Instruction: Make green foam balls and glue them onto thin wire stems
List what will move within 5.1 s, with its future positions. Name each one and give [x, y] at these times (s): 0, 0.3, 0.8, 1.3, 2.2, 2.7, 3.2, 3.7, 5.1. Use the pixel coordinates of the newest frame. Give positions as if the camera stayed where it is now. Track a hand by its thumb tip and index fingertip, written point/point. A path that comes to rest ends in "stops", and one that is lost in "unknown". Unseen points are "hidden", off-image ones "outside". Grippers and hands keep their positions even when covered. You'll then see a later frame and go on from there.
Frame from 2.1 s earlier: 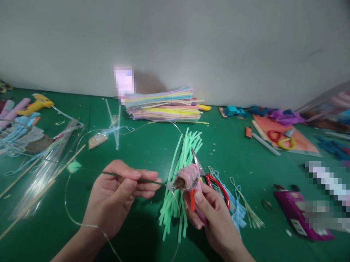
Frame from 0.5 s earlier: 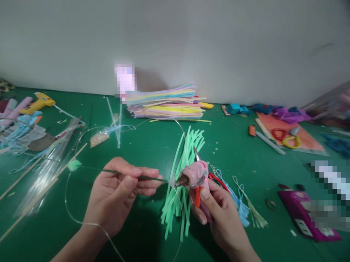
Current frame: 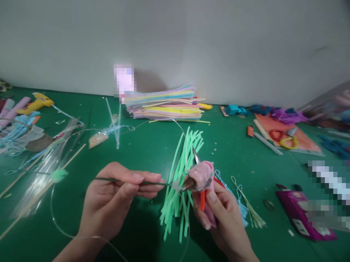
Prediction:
pink hot glue gun: [202, 178] [201, 179] [204, 175] [204, 175] [201, 174] [201, 172] [201, 172] [203, 172] [206, 172]
wire stem with clear loop and green ball: [108, 180] [108, 180] [92, 189] [91, 195] [92, 194] [91, 197] [90, 207] [90, 218] [90, 215]
left hand: [144, 181]/[139, 181] [146, 184]/[141, 182] [144, 183]/[141, 182] [144, 187]/[142, 185] [141, 185]/[141, 183] [136, 185]/[143, 185] [137, 189]/[147, 190] [134, 195]/[152, 192] [133, 195]/[150, 191]
right hand: [206, 186]/[196, 195] [203, 186]/[193, 193] [205, 183]/[200, 189] [205, 183]/[201, 188] [202, 181]/[197, 189] [201, 181]/[197, 187] [203, 180]/[198, 189] [203, 180]/[198, 188] [207, 179]/[202, 187]

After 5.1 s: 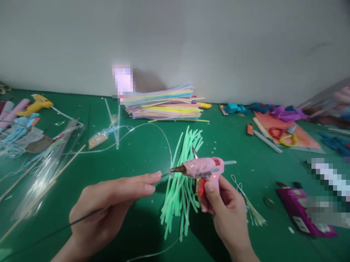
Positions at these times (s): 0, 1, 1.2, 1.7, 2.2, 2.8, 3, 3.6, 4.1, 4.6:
pink hot glue gun: [205, 170] [211, 170] [223, 173] [217, 174] [214, 176] stops
wire stem with clear loop and green ball: [89, 215] [87, 195] [88, 189] [99, 182] [100, 180] [101, 179] stops
left hand: [132, 195]/[149, 191] [125, 192]/[134, 195] [130, 185]/[138, 186] [130, 180]/[141, 183] [129, 181]/[140, 183] [130, 180]/[141, 183] [130, 180]/[140, 183] [133, 178]/[142, 183] stops
right hand: [206, 178]/[201, 186] [215, 178]/[208, 185] [225, 182]/[218, 186] [217, 183]/[216, 191] [216, 184]/[213, 192] [215, 186]/[212, 194] [215, 186]/[213, 195] stops

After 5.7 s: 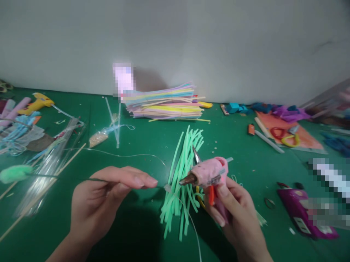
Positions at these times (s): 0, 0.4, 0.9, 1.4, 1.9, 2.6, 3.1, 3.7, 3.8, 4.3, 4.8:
pink hot glue gun: [211, 175] [214, 176] [209, 178] [206, 176] [217, 179] [216, 179] [214, 179] [214, 179] [214, 179] [213, 178] [203, 178]
wire stem with clear loop and green ball: [98, 180] [100, 184] [99, 183] [95, 176] [108, 167] [111, 170] [110, 170] [108, 173] [109, 171] [107, 170] [118, 166]
left hand: [133, 180]/[141, 184] [133, 187]/[144, 189] [131, 183]/[141, 187] [125, 172]/[130, 175] [133, 161]/[146, 163] [136, 167]/[148, 171] [136, 168]/[146, 171] [135, 167]/[145, 172] [135, 167]/[146, 172] [130, 165]/[142, 170] [139, 170]/[145, 178]
right hand: [217, 181]/[208, 190] [220, 182]/[210, 192] [216, 187]/[207, 194] [212, 183]/[204, 191] [215, 189]/[214, 196] [215, 188]/[213, 195] [216, 188]/[212, 197] [217, 187]/[211, 196] [216, 188]/[210, 194] [215, 186]/[210, 192] [210, 185]/[203, 192]

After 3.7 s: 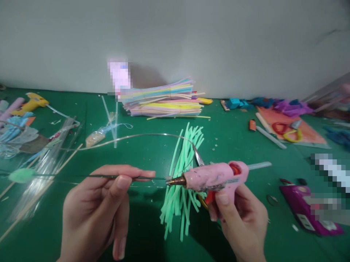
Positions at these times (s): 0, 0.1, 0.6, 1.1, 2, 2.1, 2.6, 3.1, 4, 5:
pink hot glue gun: [215, 178] [215, 178] [214, 178] [203, 178] [192, 184] stops
wire stem with clear loop and green ball: [100, 176] [101, 175] [98, 173] [110, 169] [110, 167] [110, 167] [111, 167] [111, 166] [108, 164] [109, 164]
left hand: [130, 169]/[142, 173] [130, 168]/[142, 174] [124, 167]/[137, 172] [134, 172]/[140, 180] [135, 170]/[136, 181] [133, 169]/[136, 180] [131, 169]/[135, 179] [131, 169]/[135, 178] stops
right hand: [218, 187]/[212, 196] [217, 188]/[211, 195] [216, 186]/[212, 192] [211, 186]/[204, 192] [199, 192]/[189, 194] [199, 192]/[189, 195] [199, 193]/[193, 198] [198, 192]/[189, 196] [198, 193]/[190, 198] [197, 191]/[192, 199]

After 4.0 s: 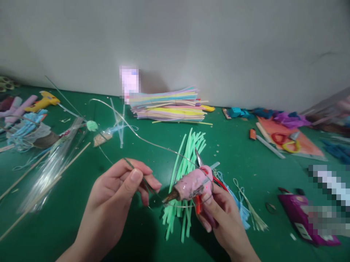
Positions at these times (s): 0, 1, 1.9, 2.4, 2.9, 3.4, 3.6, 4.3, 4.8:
pink hot glue gun: [195, 186] [195, 186] [195, 187] [194, 187] [218, 177] [217, 178] [217, 177] [221, 175] [222, 175]
wire stem with clear loop and green ball: [127, 161] [128, 161] [128, 162] [123, 161] [116, 159] [121, 160] [124, 160] stops
left hand: [147, 167]/[148, 172] [146, 167]/[149, 173] [145, 168]/[148, 173] [141, 164]/[143, 169] [137, 160]/[139, 164] [145, 162]/[151, 164] [146, 160]/[152, 162] [144, 157]/[151, 166] [144, 155]/[154, 162]
right hand: [202, 194]/[194, 199] [202, 191]/[196, 200] [202, 192]/[194, 197] [201, 191]/[196, 199] [221, 183]/[212, 190] [219, 188]/[211, 190] [219, 186]/[210, 191] [224, 183]/[216, 193] [224, 183]/[217, 194]

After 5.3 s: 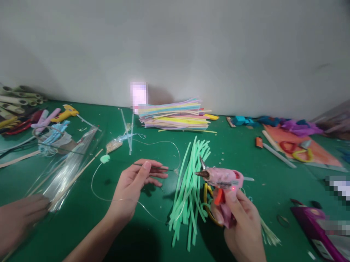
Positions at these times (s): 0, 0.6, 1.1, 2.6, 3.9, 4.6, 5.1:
pink hot glue gun: [225, 181] [224, 181] [223, 181] [222, 183] [221, 186] [219, 187] [219, 188]
wire stem with clear loop and green ball: [136, 164] [135, 165] [136, 167] [128, 176] [131, 178] stops
left hand: [152, 160]/[161, 166] [153, 161]/[162, 166] [157, 163]/[165, 167] [158, 173]/[165, 174] [154, 177]/[162, 179] stops
right hand: [227, 189]/[221, 200] [225, 188]/[220, 199] [226, 188]/[219, 198] [226, 193]/[219, 200] [225, 192]/[216, 198] [224, 195]/[213, 200] [223, 195]/[212, 199]

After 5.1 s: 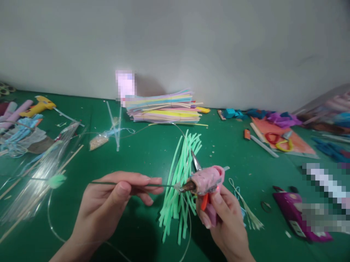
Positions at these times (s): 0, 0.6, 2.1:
wire stem with clear loop and green ball: [103, 183] [90, 207] [105, 225]
left hand: [135, 181]/[145, 180] [138, 193]/[152, 185] [141, 202]/[162, 191]
right hand: [212, 190]/[202, 193] [212, 188]/[205, 192] [210, 186]/[209, 195]

